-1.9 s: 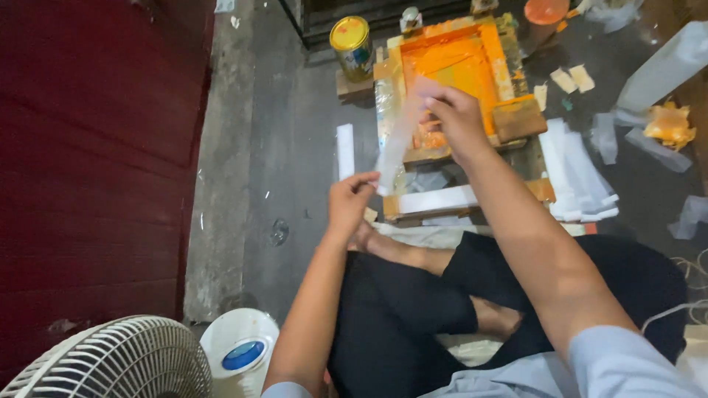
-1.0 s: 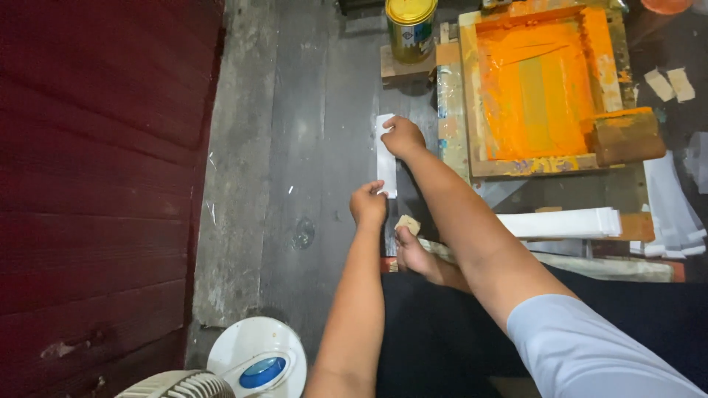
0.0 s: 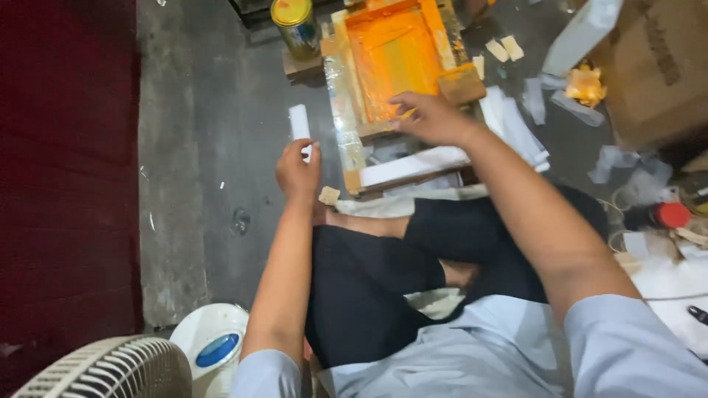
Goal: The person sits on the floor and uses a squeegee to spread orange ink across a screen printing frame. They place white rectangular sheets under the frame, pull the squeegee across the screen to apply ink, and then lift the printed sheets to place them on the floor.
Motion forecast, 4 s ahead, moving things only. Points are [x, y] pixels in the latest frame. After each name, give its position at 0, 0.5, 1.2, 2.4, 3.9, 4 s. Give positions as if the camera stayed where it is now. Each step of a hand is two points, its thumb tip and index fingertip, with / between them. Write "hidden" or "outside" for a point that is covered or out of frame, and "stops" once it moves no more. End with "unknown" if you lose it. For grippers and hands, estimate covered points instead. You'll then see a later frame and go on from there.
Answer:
translucent white strip: hidden hidden [426, 161] [427, 153] [447, 111] [448, 114]
left hand: [315, 146]/[310, 144] [412, 164]/[405, 157] [401, 177]/[398, 157] [401, 171]/[400, 148] [426, 169]/[424, 156] [428, 171]/[426, 158]
right hand: [395, 126]/[389, 102] [446, 123]/[439, 107] [457, 163]/[447, 147] [458, 154]/[448, 134] [456, 94]/[459, 95] [464, 88]/[467, 92]

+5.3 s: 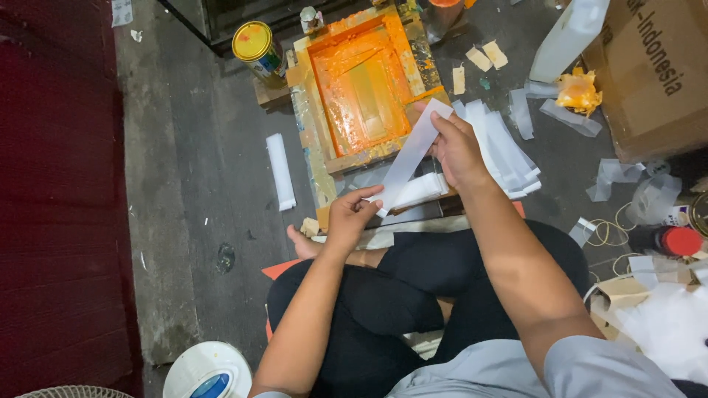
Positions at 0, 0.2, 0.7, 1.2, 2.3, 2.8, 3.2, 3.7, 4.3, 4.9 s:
wooden screen printing frame with orange ink: [361, 91] [361, 91] [361, 91] [361, 91] [364, 82] [350, 55] [345, 48] stops
wooden squeegee: [425, 105] [425, 105] [425, 105] [425, 105] [428, 93] [421, 36] [421, 25] stops
translucent white strip: [412, 157] [406, 156] [401, 172] [378, 177] [347, 212] [355, 189] [359, 131] [359, 127] stops
left hand: [380, 203]/[380, 187] [378, 202]/[376, 186] [375, 212]/[374, 191] [363, 211]/[356, 189] [348, 234]/[346, 210] [359, 199]/[359, 177] [373, 164]/[366, 146] [405, 191]/[393, 172] [405, 183]/[388, 156] [405, 183]/[389, 156]
right hand: [436, 112]/[423, 107] [418, 125]/[413, 111] [416, 137]/[414, 125] [411, 108]/[404, 92] [415, 139]/[410, 113] [401, 80]/[394, 62] [403, 68]/[391, 52] stops

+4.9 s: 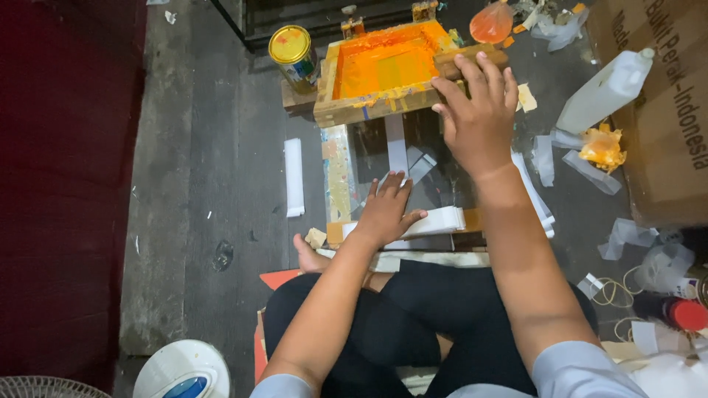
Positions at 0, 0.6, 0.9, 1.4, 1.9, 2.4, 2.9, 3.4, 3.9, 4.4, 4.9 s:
wooden screen printing frame with orange ink: [387, 69] [389, 79] [393, 91] [394, 107] stops
wooden squeegee: [469, 61] [467, 81] [464, 102] [456, 134] [407, 102] [396, 101] [405, 158] [395, 107] [399, 162] [391, 113] [447, 155]
translucent white strip: [396, 150] [399, 182] stops
left hand: [425, 211]/[411, 181] [350, 177]/[348, 168] [331, 190]/[323, 175] [340, 181]/[335, 173] [336, 173]/[332, 164] [335, 169]/[331, 160] [330, 173]/[327, 166] [333, 171]/[330, 163] [329, 172]/[326, 165] [331, 170]/[328, 162] [335, 175]/[334, 165]
right hand: [442, 101]/[436, 82] [438, 123]/[435, 103] [439, 148]/[440, 120] [437, 177]/[435, 151] [410, 105]/[395, 89] [389, 109]/[387, 108] [404, 161]/[399, 159] [391, 129]/[388, 110] [398, 170]/[393, 168] [388, 135]/[381, 112] [447, 168]/[424, 145]

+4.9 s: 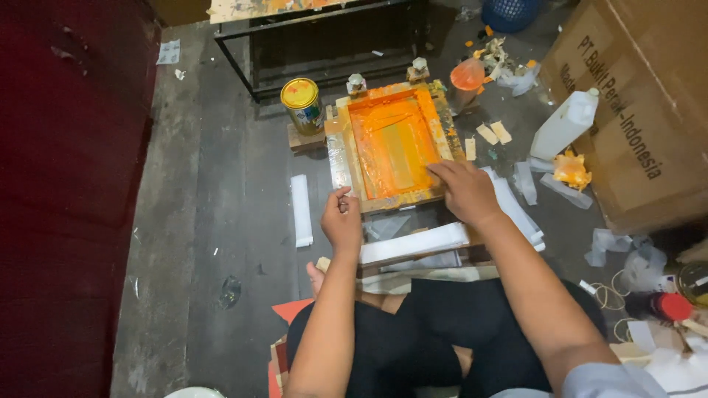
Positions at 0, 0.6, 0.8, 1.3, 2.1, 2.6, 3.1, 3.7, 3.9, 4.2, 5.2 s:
wooden screen printing frame with orange ink: [395, 144] [395, 144] [397, 144] [397, 126] [394, 124] [394, 125] [395, 140] [392, 146] stops
wooden squeegee: [449, 175] [454, 170] [454, 169] [461, 138] [460, 130] [459, 133] [455, 158] [455, 174] stops
translucent white strip: [407, 207] [407, 207] [408, 202] [410, 190] [407, 185] [398, 190] [418, 216] [415, 189] [420, 190] [422, 194] [434, 203]
left hand: [350, 198]/[349, 190] [380, 210]/[376, 203] [389, 217]/[387, 210] [423, 225]/[422, 205] [406, 217]/[411, 207] [394, 223]/[399, 209] [370, 229]/[372, 224] [383, 220]/[380, 213] [390, 225]/[386, 218] [396, 227]/[392, 221] [402, 238]/[397, 221]
right hand: [450, 186]/[428, 168] [443, 199]/[436, 178] [444, 198]/[437, 180] [448, 170]/[445, 149] [448, 161]/[446, 138] [447, 164]/[445, 141] [444, 190]/[438, 164] [411, 193]/[414, 194] [420, 184]/[421, 192] [439, 164]/[438, 171] [443, 169]/[446, 144]

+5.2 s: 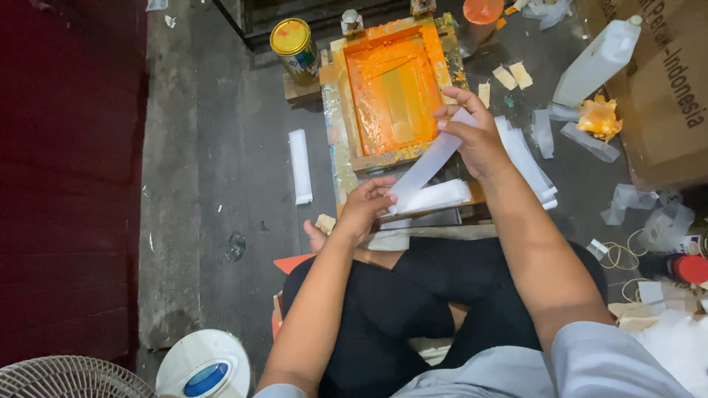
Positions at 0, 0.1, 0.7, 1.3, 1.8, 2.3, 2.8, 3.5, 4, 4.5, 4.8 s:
translucent white strip: [429, 161] [431, 158] [406, 146] [375, 158] [278, 170] [282, 169] [283, 171] [301, 176] stops
left hand: [396, 198]/[393, 180] [395, 196]/[391, 181] [382, 189]/[375, 179] [360, 203]/[357, 188] [285, 202]/[283, 195] [288, 201]/[287, 196] [286, 200]/[282, 194] [325, 176]/[322, 174] [388, 224]/[387, 207] stops
right hand: [439, 122]/[445, 93] [445, 117]/[448, 94] [395, 172]/[396, 150] [405, 115]/[403, 110] [280, 137]/[275, 131] [288, 141]/[285, 137] [274, 152]/[286, 136] [427, 162]/[426, 137] [462, 202]/[454, 191] [449, 212]/[439, 191] [450, 212]/[441, 193]

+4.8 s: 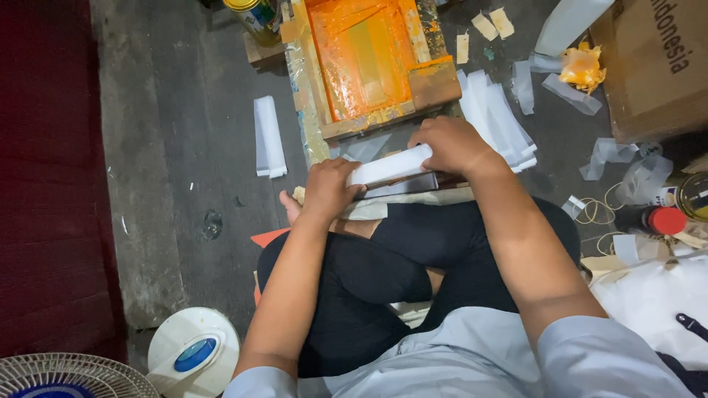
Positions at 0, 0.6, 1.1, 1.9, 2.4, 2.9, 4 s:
translucent white strip: [389, 166] [389, 161] [389, 160] [357, 108] [389, 127] [407, 132] [402, 134]
left hand: [359, 188]/[359, 164] [360, 182]/[357, 156] [360, 176]/[356, 153] [375, 171]/[348, 136] [376, 177]/[371, 148] [383, 187]/[381, 177] [376, 178]/[373, 158]
right hand: [424, 168]/[415, 149] [426, 162]/[418, 141] [431, 155]/[419, 132] [385, 153]/[382, 144] [392, 137]/[392, 133] [423, 103]/[422, 100] [424, 103]/[419, 100]

